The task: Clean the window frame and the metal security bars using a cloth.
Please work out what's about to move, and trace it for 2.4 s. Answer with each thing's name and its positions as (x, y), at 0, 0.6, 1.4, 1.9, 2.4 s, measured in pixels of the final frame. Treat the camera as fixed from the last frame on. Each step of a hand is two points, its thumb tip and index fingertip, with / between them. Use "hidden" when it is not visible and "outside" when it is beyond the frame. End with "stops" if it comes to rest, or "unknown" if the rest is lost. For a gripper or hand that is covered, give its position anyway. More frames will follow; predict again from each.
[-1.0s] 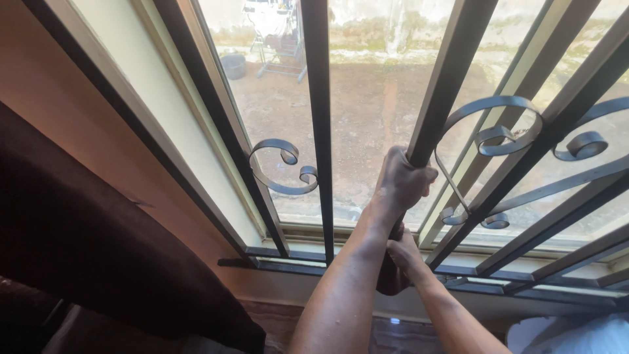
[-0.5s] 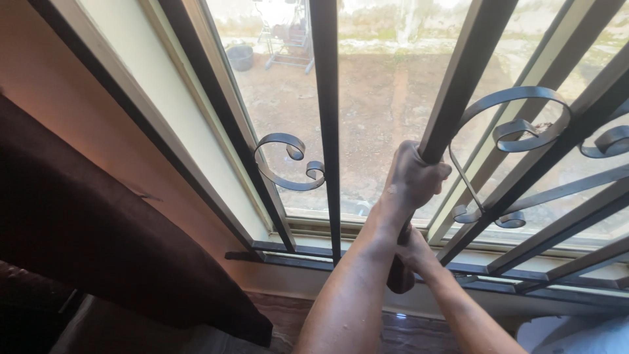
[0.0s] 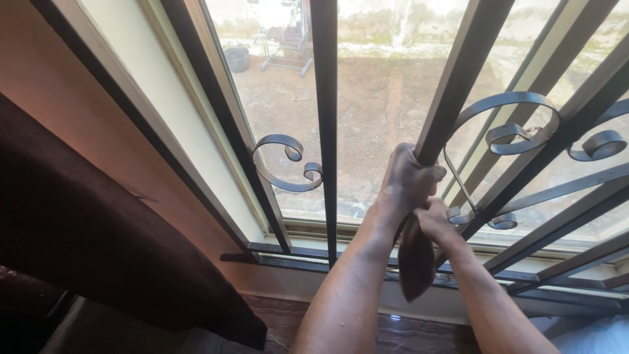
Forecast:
dark brown cloth: (416, 261) (397, 253) (395, 259) (396, 252) (396, 258)
right hand: (407, 211)/(405, 213) (389, 264)/(385, 256) (386, 272)/(387, 247) (396, 257)/(391, 253) (399, 259)/(389, 254)

